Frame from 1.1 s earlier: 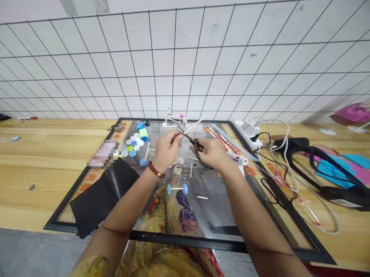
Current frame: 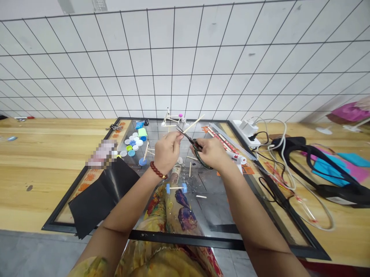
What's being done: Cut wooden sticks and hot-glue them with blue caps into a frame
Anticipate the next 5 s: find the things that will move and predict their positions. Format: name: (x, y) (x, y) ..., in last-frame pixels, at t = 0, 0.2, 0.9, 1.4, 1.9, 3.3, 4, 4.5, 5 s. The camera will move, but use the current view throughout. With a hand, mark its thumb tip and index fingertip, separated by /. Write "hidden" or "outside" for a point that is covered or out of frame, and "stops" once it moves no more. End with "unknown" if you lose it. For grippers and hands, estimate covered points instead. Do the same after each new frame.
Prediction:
black scissors: (195, 145) (193, 146) (192, 145) (191, 151) (200, 166) (206, 185) stops
long wooden stick: (187, 129) (185, 131) (187, 130) (192, 134) (197, 151) (136, 142) (122, 142) (131, 142) (133, 141)
left hand: (182, 135)/(183, 139) (181, 134)/(180, 141) (179, 136)/(184, 141) (181, 140)/(187, 141) (190, 154)/(192, 156) (121, 118)/(120, 121) (100, 113)/(97, 118) (108, 112)/(107, 115) (109, 110)/(109, 114)
right hand: (193, 149)/(199, 153) (191, 150)/(197, 154) (192, 149)/(193, 147) (185, 150)/(188, 150) (196, 166)/(196, 168) (212, 184)/(220, 183) (182, 131)/(185, 132) (178, 157)/(181, 158) (179, 154)/(180, 155)

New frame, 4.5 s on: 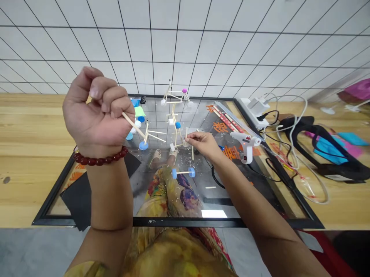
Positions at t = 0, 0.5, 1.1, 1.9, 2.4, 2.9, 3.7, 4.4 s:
long wooden stick: (130, 122) (131, 121) (130, 119) (130, 119) (130, 118) (140, 122) (182, 158) (184, 154)
short wooden stick: (187, 135) (185, 133) (182, 135) (179, 138) (177, 138) (190, 139) (199, 141) (198, 141)
left hand: (88, 73)/(87, 74) (90, 69)/(90, 72) (92, 69)/(96, 73) (91, 68)/(93, 73) (84, 74)/(90, 64) (102, 61)/(114, 65) (191, 149)/(194, 150) (193, 156)/(193, 152)
right hand: (184, 140)/(186, 141) (185, 137)/(185, 138) (183, 138)/(182, 139) (178, 141)/(177, 142) (178, 142)/(177, 143) (190, 146)/(190, 147) (208, 144)/(204, 145) (206, 149)/(206, 143)

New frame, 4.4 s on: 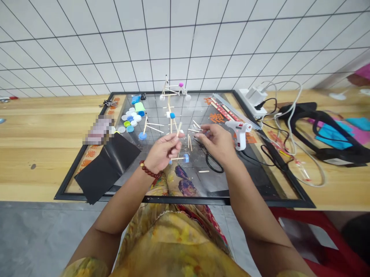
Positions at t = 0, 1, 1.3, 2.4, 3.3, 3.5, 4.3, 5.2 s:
black scissors: (210, 159) (210, 159) (213, 154) (216, 153) stops
long wooden stick: (176, 138) (161, 126) (156, 129) (153, 125) (166, 120) (167, 121) (169, 121) (171, 124)
left hand: (183, 140)/(185, 137) (165, 130)/(166, 126) (158, 130)/(160, 125) (159, 125)/(156, 124) (173, 122)/(167, 122) (174, 123)/(168, 123) (175, 125)/(170, 124) (176, 124)/(171, 124)
right hand: (198, 135)/(199, 131) (212, 146)/(213, 146) (223, 162)/(223, 160) (213, 153)/(222, 154) (213, 154)/(220, 157) stops

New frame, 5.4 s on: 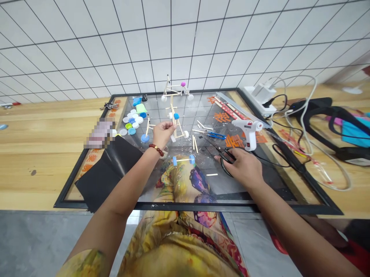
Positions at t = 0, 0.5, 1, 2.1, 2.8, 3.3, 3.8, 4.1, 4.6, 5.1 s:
black scissors: (224, 154) (229, 153) (207, 137) (203, 151) (200, 153) (202, 153) (200, 156) (198, 155) (202, 156) (203, 157)
long wooden stick: (174, 122) (172, 121) (187, 130) (190, 138) (189, 136) (196, 142) (195, 140) (195, 144) (193, 144) (195, 141)
left hand: (179, 125)/(174, 125) (177, 124)/(173, 124) (192, 136)/(191, 128) (195, 138)/(193, 143) (189, 139)/(189, 147) (199, 145)/(197, 153) (192, 143)/(192, 152) (189, 148)/(191, 155) (193, 149)/(194, 155) (192, 145)/(190, 156)
right hand: (217, 155)/(227, 158) (220, 155)/(229, 157) (198, 144)/(209, 143) (195, 156)/(208, 158) (193, 155)/(204, 160) (200, 159)/(205, 158) (195, 159)/(200, 158) (194, 156)/(197, 155) (198, 160)/(202, 158) (196, 156)/(202, 160)

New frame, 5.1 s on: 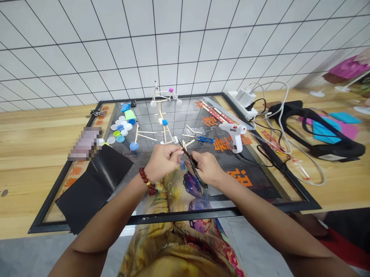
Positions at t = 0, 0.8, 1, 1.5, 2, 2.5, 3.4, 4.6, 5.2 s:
black scissors: (193, 163) (194, 164) (194, 161) (194, 163) (194, 162) (193, 161) (213, 151) hidden (212, 157)
long wooden stick: (184, 148) (184, 154) (184, 155) (186, 156) (185, 153) (183, 154) (175, 148) (170, 151) (144, 132)
short wooden stick offcut: hidden hidden hidden hidden hidden hidden (196, 205) (178, 142) (202, 157)
left hand: (181, 152)/(180, 163) (186, 158)/(187, 164) (184, 161)/(186, 167) (187, 160)/(188, 166) (184, 157)/(186, 163) (180, 157)/(184, 166) (181, 148)/(182, 142) (177, 142)/(176, 140) (147, 124)/(150, 126)
right hand: (186, 162)/(193, 166) (190, 168)/(195, 167) (191, 168)/(196, 165) (191, 168)/(195, 165) (190, 167)/(193, 164) (188, 163)/(192, 158) (210, 160)/(216, 152) (182, 145)/(176, 138) (219, 161)/(213, 150)

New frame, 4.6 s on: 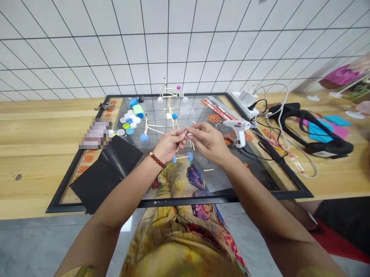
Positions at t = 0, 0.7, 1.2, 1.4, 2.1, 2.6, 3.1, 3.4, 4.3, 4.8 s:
black scissors: hidden (217, 151) (214, 134) (213, 126) (213, 132) (207, 151) (217, 146) (217, 149) (215, 142) (211, 141)
long wooden stick: (181, 142) (158, 122) (177, 127) (165, 121) (177, 126) (181, 150) (185, 146) (186, 147) (183, 136) (188, 137)
short wooden stick offcut: (190, 133) (208, 151) (208, 151) (208, 151) (208, 151) (208, 151) (208, 151) hidden hidden hidden
stick with a blue cap on each end: (182, 158) (182, 158) (182, 158) (182, 158) (182, 158) (185, 157) (191, 154) (191, 155) (186, 159) (186, 159)
left hand: (189, 134)/(188, 132) (162, 115)/(164, 118) (182, 127)/(182, 125) (170, 118)/(171, 118) (179, 126)/(179, 131) (188, 160)/(181, 156) (196, 154)/(191, 156) (195, 155)/(192, 157) (187, 138)/(185, 145) (193, 135)/(193, 137)
right hand: (194, 136)/(187, 130) (224, 155)/(218, 145) unknown

